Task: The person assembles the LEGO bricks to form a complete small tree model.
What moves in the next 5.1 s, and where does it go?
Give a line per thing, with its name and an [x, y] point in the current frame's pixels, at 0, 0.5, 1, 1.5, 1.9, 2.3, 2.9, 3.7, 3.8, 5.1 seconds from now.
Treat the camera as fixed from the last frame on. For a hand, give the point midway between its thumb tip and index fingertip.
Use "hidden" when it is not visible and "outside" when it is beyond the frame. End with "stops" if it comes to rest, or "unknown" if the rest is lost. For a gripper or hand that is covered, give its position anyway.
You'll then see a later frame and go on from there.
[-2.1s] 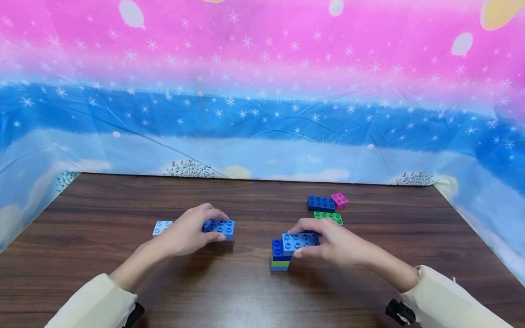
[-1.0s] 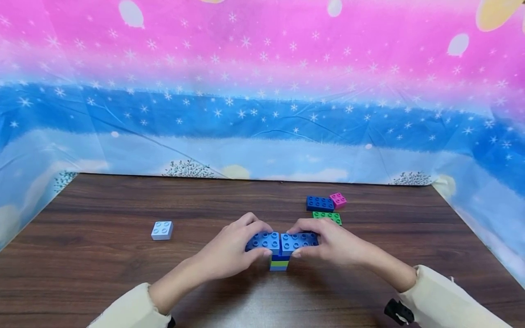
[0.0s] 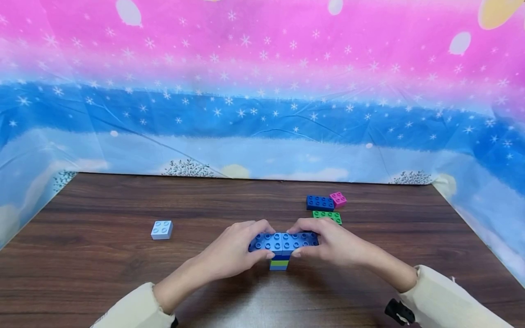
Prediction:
right hand: [283, 241] [283, 241] [283, 241] [284, 241] [283, 241] [283, 241] [295, 231] [318, 215] [318, 216] [316, 219]

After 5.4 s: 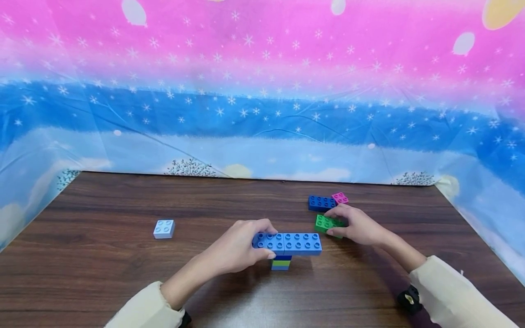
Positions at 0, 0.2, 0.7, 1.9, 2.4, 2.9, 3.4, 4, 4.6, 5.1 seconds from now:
green 2x4 brick: [330, 223] [330, 225] [334, 226] [309, 229] [298, 236] [295, 237] stops
right hand: [318, 221] [319, 222] [323, 222] [298, 227] [287, 235] stops

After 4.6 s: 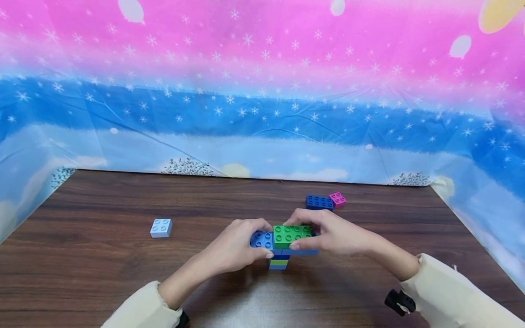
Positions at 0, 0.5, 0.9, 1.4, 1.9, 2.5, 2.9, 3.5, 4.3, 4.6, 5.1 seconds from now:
pale blue 2x2 brick: [161, 228] [161, 228] [161, 228] [161, 228] [161, 228] [161, 228] [161, 228] [161, 228] [162, 230] [170, 229] [198, 235]
left hand: [268, 239] [268, 239] [267, 240] [268, 239] [259, 236] [205, 223] [173, 220] [167, 224] [167, 227] [174, 224] [201, 229]

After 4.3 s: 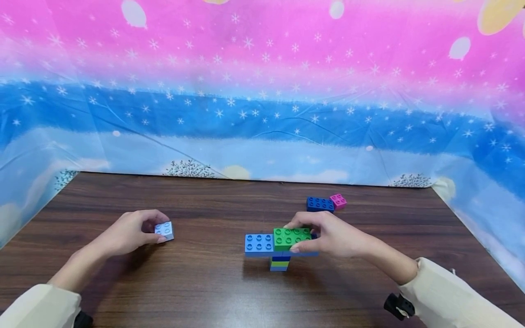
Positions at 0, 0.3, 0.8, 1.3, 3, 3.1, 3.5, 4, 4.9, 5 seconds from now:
pale blue 2x2 brick: [164, 231] [171, 231] [200, 236] [224, 235] [266, 240] stops
left hand: [169, 228] [176, 226] [202, 230] [226, 231] [265, 236] stops

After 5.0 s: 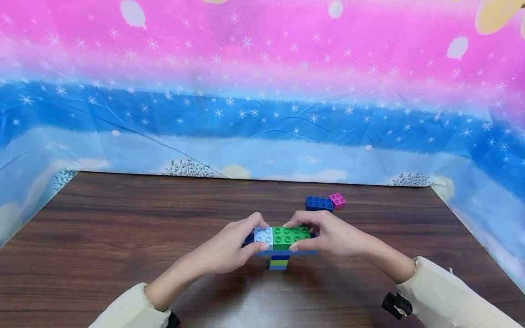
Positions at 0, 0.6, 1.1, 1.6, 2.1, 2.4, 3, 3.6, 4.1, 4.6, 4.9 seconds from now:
dark blue 2x4 brick: [319, 203] [319, 203] [319, 203] [319, 203] [319, 203] [319, 203] [319, 203] [320, 203] [321, 210] stops
right hand: [282, 236] [282, 236] [282, 235] [290, 229] [307, 221] [312, 212] [312, 205] [309, 201] [310, 206] [313, 209] [314, 211]

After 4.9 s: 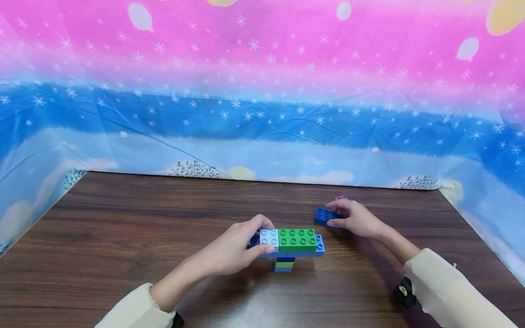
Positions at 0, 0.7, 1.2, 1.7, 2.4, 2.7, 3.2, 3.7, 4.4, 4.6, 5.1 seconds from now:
dark blue 2x4 brick: [329, 217] [332, 220] [337, 220] [335, 222] [314, 226] [306, 228] [293, 236] stops
right hand: [319, 213] [321, 215] [326, 216] [322, 217] [302, 221] [294, 223] [282, 230] [280, 231] [281, 230] [282, 230] [294, 228]

